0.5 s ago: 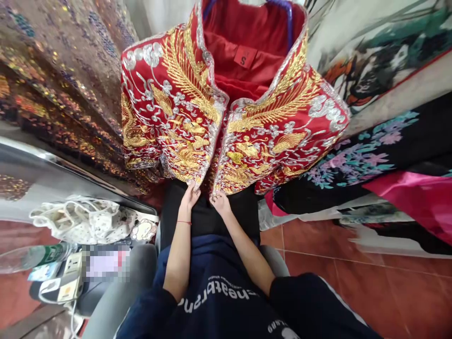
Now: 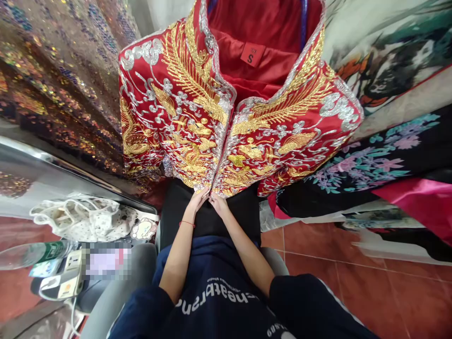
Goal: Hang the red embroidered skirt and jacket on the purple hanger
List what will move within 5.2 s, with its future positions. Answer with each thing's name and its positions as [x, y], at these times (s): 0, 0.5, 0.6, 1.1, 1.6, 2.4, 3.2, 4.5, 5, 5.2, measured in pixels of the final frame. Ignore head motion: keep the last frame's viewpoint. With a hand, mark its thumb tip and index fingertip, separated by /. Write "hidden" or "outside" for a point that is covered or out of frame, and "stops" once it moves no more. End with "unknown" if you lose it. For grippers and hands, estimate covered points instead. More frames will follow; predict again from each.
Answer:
red and gold embroidered jacket: [230, 122] [231, 120] [229, 120] [231, 120] [234, 122] [231, 121] [232, 122] [234, 128] [238, 128] [238, 127]
right hand: [215, 187]/[211, 186] [214, 191]/[210, 190] [213, 191]/[210, 191] [214, 191]/[210, 191] [214, 189]/[211, 189] [211, 196]/[212, 190] [211, 196]/[213, 190] [210, 195]/[208, 196] [208, 197]/[211, 201] [208, 196]/[210, 204]

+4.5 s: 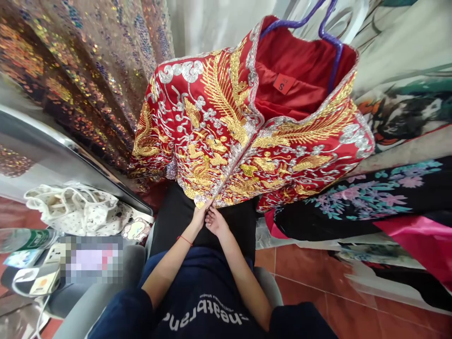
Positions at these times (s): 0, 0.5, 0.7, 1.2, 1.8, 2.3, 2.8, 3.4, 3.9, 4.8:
red and gold embroidered jacket: [244, 141] [248, 142] [248, 142] [247, 144] [239, 147] [242, 148] [245, 149] [247, 151] [248, 148] [242, 149]
left hand: [211, 201]/[209, 200] [207, 199]/[211, 199] [208, 200]/[211, 200] [212, 202]/[211, 198] [217, 198]/[213, 200] [224, 171]/[229, 173] [230, 151]/[232, 149] [256, 104]/[240, 101] [238, 33]/[225, 38] [169, 44]/[167, 55]
right hand: [210, 203]/[208, 204] [209, 205]/[211, 210] [209, 204]/[210, 213] [217, 190]/[216, 199] [233, 166]/[225, 178] [238, 157]/[231, 173] [255, 125]/[233, 138] [266, 126]/[257, 146] [347, 74]/[328, 105] [368, 105]/[344, 115]

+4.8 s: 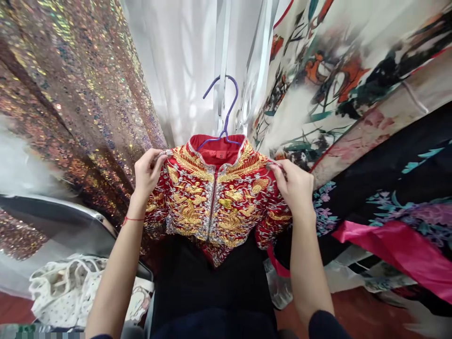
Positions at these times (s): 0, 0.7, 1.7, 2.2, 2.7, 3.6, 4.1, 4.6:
left hand: [165, 154]/[164, 156] [177, 171]/[158, 178] [176, 168]/[161, 178] [177, 171]/[161, 183] [178, 172]/[162, 184] [179, 175]/[163, 185] [179, 176]/[164, 186] [178, 176]/[168, 174]
right hand: [271, 164]/[271, 166] [259, 159]/[270, 167] [257, 158]/[264, 169] [216, 193]/[217, 193] [225, 195]/[220, 187] [222, 185]/[217, 197] [223, 193]/[218, 204] [222, 198]/[219, 210]

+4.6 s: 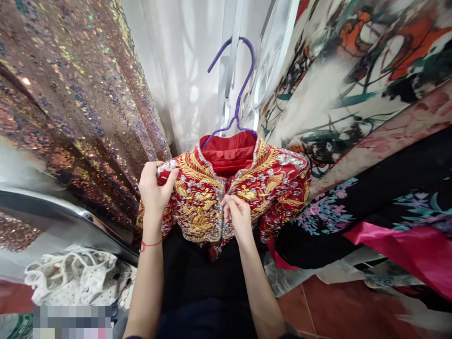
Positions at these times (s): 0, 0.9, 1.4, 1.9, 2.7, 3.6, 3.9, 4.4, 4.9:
red and gold embroidered jacket: [225, 196] [225, 193] [227, 192] [227, 192] [230, 196] [252, 208] [254, 218] [273, 245] [307, 265]
left hand: [176, 170]/[165, 167] [208, 229]/[204, 234] [213, 230]/[208, 236] [198, 230]/[194, 238] [156, 183]/[158, 169] [161, 155]/[162, 157] [223, 187]/[223, 181] [247, 208]/[242, 196] [256, 245]/[260, 220]
right hand: [226, 195]/[221, 207] [211, 230]/[210, 240] [208, 238]/[208, 240] [205, 237]/[206, 245] [241, 155]/[247, 158] [249, 158]/[253, 168] [253, 163]/[257, 172] [289, 197]/[289, 208] [397, 238]/[382, 260]

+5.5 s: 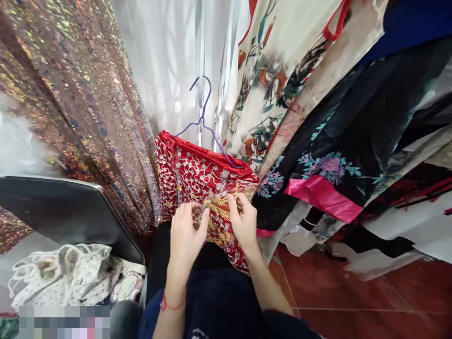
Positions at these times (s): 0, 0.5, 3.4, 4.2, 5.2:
red and gold embroidered jacket: [225, 226] [232, 234] [228, 223] [149, 182] [79, 210]
left hand: [209, 210]/[204, 206] [216, 223]/[214, 209] unknown
right hand: [229, 197]/[229, 209] [219, 235]/[213, 202] [261, 163]/[257, 164] [154, 157]/[150, 152] [108, 253]/[93, 252]

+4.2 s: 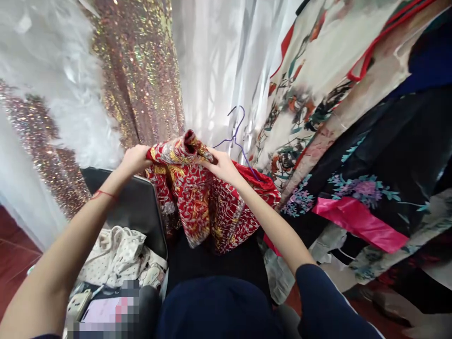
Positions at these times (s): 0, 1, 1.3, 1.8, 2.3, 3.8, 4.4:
red and gold embroidered jacket: [184, 184] [132, 198] [119, 194] stops
red embroidered skirt: [237, 209] [237, 209] [229, 193] [229, 191] [238, 183] [240, 181] [244, 190]
left hand: [152, 161]/[150, 162] [127, 194]/[134, 192] [202, 156]/[204, 152] [201, 154]/[200, 163] [206, 166]/[207, 173] [207, 171]/[208, 170] [210, 171]/[208, 169]
right hand: [198, 162]/[195, 158] [153, 232]/[143, 230] [197, 213]/[194, 209] [233, 196]/[232, 194] [211, 193]/[212, 195] [210, 181]/[211, 181] [213, 226]/[211, 224]

